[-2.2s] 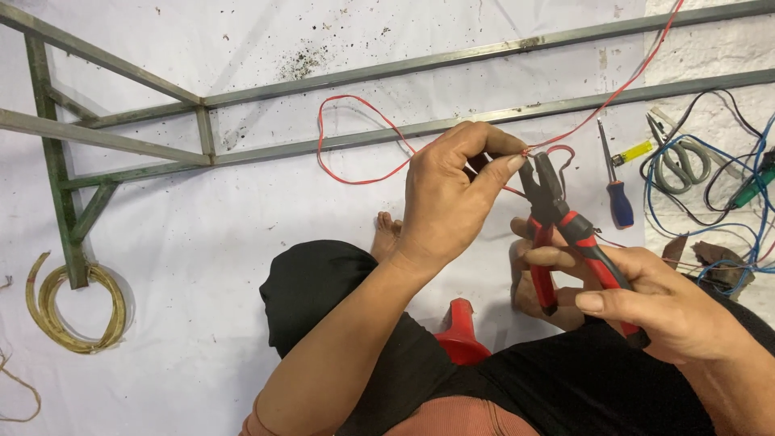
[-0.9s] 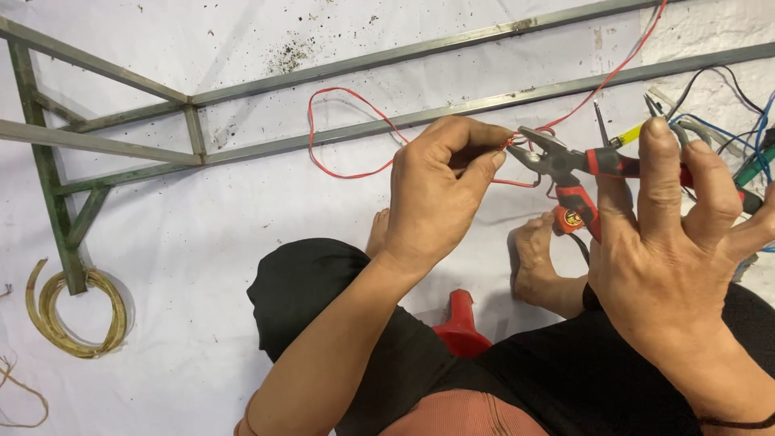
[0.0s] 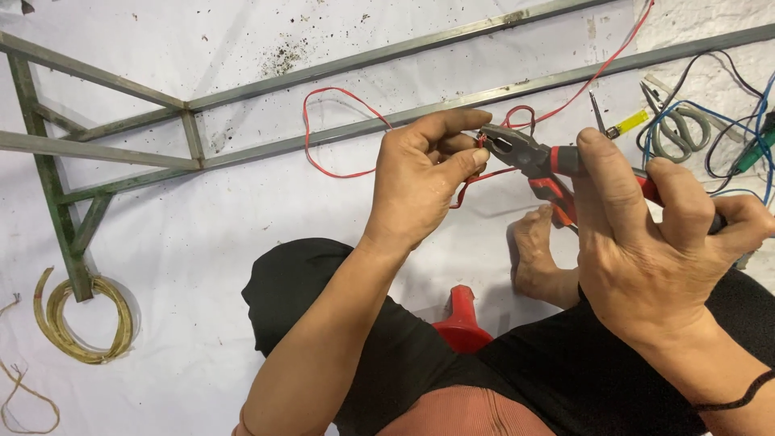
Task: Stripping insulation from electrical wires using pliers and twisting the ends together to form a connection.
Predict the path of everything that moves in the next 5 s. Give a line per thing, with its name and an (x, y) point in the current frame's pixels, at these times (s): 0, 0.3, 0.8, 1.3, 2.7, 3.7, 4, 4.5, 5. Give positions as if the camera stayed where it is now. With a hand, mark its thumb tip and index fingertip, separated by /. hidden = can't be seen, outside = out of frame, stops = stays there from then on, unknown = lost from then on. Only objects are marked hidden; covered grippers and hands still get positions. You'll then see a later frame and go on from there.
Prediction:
red and black pliers: (547, 165) (578, 143) (556, 199) (561, 194) (550, 169) (548, 167) (581, 182) (551, 197) (556, 188)
long bright red wire: (384, 120) (381, 117) (384, 113) (392, 115) (381, 96) (386, 95) (394, 105) (393, 113) (400, 122)
dark red wire: (529, 114) (525, 145) (547, 121) (545, 116) (559, 121) (556, 119) (510, 133) (549, 120) (545, 106)
left hand: (484, 156)/(490, 120) (478, 136)/(484, 108) (484, 132)/(484, 114) (492, 141)/(499, 111) (486, 141)/(453, 106) (476, 140)/(443, 100) (473, 123)/(469, 109) (488, 132)/(484, 118) (499, 151)/(497, 110)
right hand: (547, 217)/(589, 160) (630, 142)/(622, 149) (561, 257)/(525, 199) (568, 257)/(530, 202) (549, 208)/(573, 182) (535, 220)/(551, 186) (578, 262)/(528, 195) (572, 286)/(512, 217) (573, 275)/(516, 212)

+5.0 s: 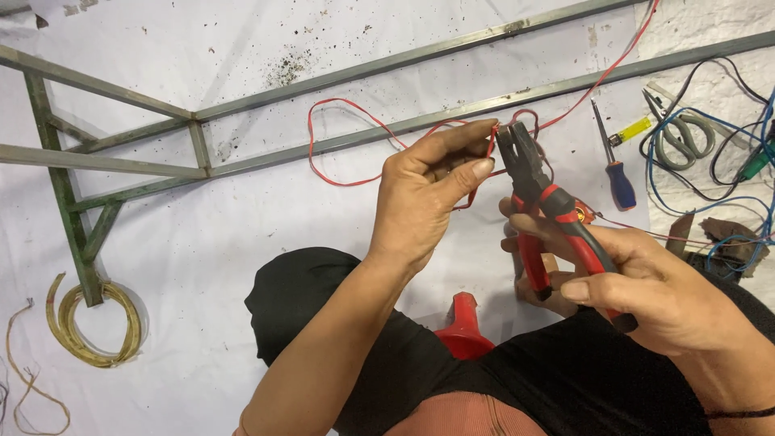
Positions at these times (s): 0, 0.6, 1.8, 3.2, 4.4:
red and black pliers: (549, 202) (555, 198) (566, 198) (547, 145) (557, 136)
long bright red wire: (394, 138) (388, 142) (385, 143) (406, 159) (398, 159)
dark red wire: (535, 124) (508, 166) (514, 154) (538, 195) (531, 227)
left hand: (491, 166)/(489, 126) (478, 157)/(480, 161) (476, 160)/(479, 164) (501, 195)/(516, 166) (494, 214)/(515, 207)
right hand: (565, 290)/(510, 225) (548, 273)/(529, 208) (563, 278)/(532, 218) (514, 204)/(516, 179) (524, 194)/(537, 216)

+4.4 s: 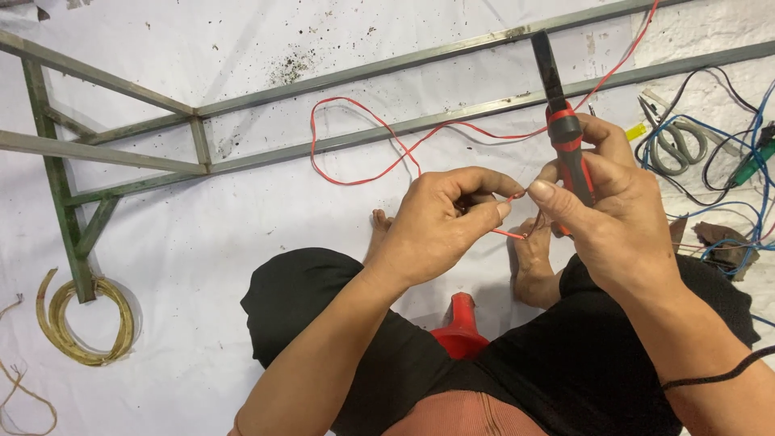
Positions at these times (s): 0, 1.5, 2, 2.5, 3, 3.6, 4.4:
red and black pliers: (563, 131) (558, 143) (563, 138) (554, 142) (580, 133) (595, 160) (534, 210)
long bright red wire: (407, 151) (411, 152) (404, 153) (406, 152) (406, 152) (394, 141) (392, 139)
dark red wire: (536, 219) (528, 226) (535, 220) (528, 223) (533, 162) (530, 148) (515, 161)
left hand: (502, 205)/(522, 200) (525, 208)/(506, 219) (509, 201)/(527, 201) (515, 203)/(516, 216) (493, 171)/(500, 170) (479, 163)/(488, 157) (460, 163)/(478, 157)
right hand: (530, 187)/(542, 209) (532, 202)/(539, 211) (538, 193)/(548, 211) (532, 200)/(537, 205) (550, 194)/(552, 197) (570, 256)/(587, 247) (539, 269)/(504, 214)

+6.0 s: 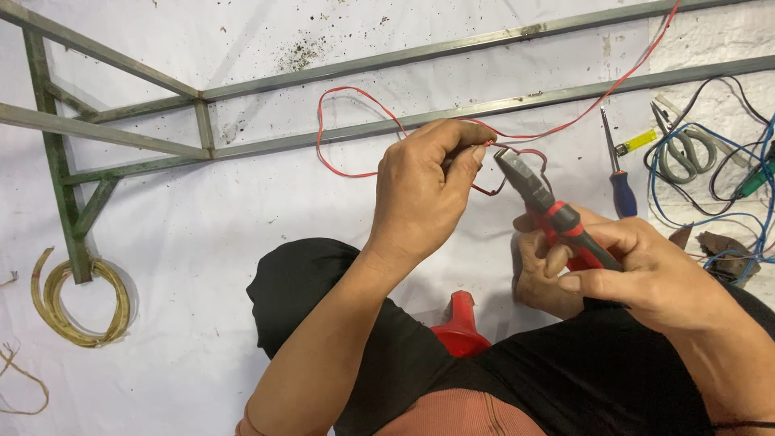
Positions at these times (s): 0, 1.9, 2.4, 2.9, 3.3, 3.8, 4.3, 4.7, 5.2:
red and black pliers: (559, 218) (591, 130) (614, 125) (623, 127) (617, 129) (620, 129) (621, 154) (564, 166) (569, 163)
long bright red wire: (401, 128) (448, 136) (443, 130) (444, 129) (443, 132) (446, 131) (447, 127) stops
dark red wire: (540, 156) (548, 208) (569, 203) (572, 204) (571, 207) (571, 210) (587, 137) (586, 127) (582, 130)
right hand: (559, 277)/(552, 279) (553, 184)/(551, 187) (570, 180)/(570, 184) (577, 184)/(575, 186) (575, 184)/(573, 188) (573, 188)/(575, 189) (593, 199)/(596, 151) (575, 199)/(576, 175) (603, 171)/(600, 167)

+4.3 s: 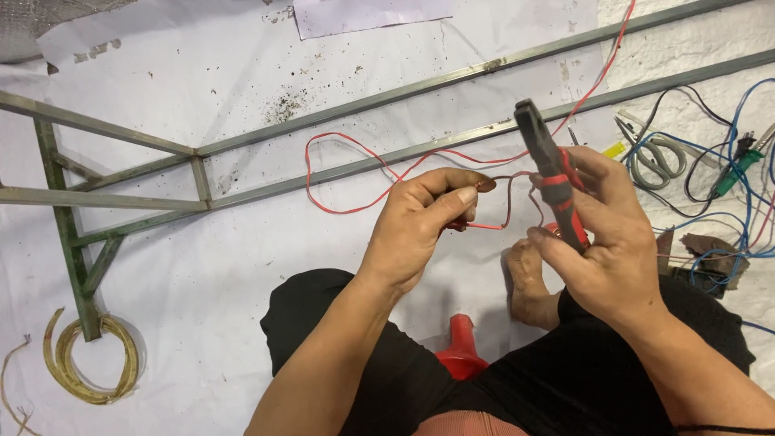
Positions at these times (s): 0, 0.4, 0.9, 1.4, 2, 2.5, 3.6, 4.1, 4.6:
red and black pliers: (555, 188) (509, 201) (511, 199) (517, 203) (512, 202) (505, 210) (536, 177) (562, 155) (567, 148)
dark red wire: (523, 174) (517, 168) (516, 170) (516, 176) (507, 182) (487, 235) (497, 233) (519, 189) (521, 186)
left hand: (472, 193)/(489, 186) (458, 196)/(478, 189) (451, 202)/(477, 188) (450, 211)/(484, 182) (459, 218)/(481, 193) (465, 227)/(474, 201) (482, 209)/(474, 226) (485, 214)/(494, 173) (493, 224)/(495, 231)
right hand: (538, 229)/(533, 187) (524, 230)/(519, 209) (541, 203)/(539, 200) (555, 219)/(545, 206) (536, 226)/(545, 211) (549, 202)/(540, 203) (507, 224)/(504, 212) (530, 198)/(530, 177) (536, 195)/(537, 180)

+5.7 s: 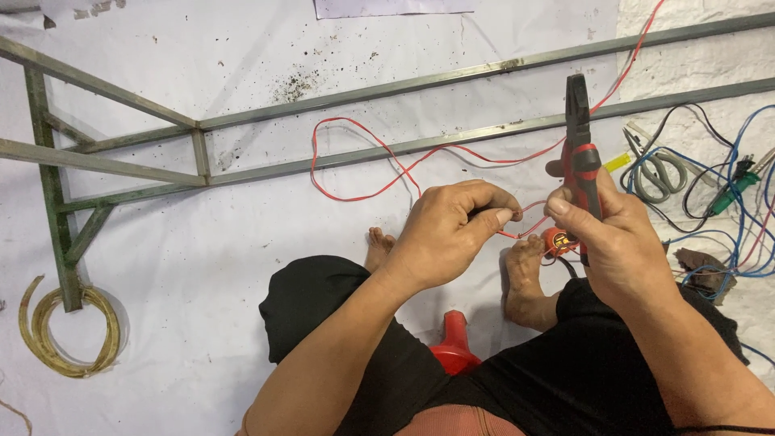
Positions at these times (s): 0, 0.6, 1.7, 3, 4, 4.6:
red and black pliers: (581, 157) (574, 158) (574, 156) (593, 153) (568, 201) (529, 212)
long bright red wire: (404, 171) (408, 171) (412, 170) (418, 170) (383, 143) (379, 139)
dark red wire: (536, 203) (536, 206) (534, 203) (539, 191) (500, 129) (521, 129)
left hand: (505, 211)/(521, 215) (521, 220)/(521, 224) (518, 198)/(523, 219) (505, 212)/(509, 189) (458, 155)/(468, 158) (469, 158)/(471, 158)
right hand: (552, 202)/(551, 183) (548, 206)/(544, 189) (547, 204)/(547, 191) (560, 197)/(568, 203) (541, 258)/(528, 221) (521, 268)/(493, 221)

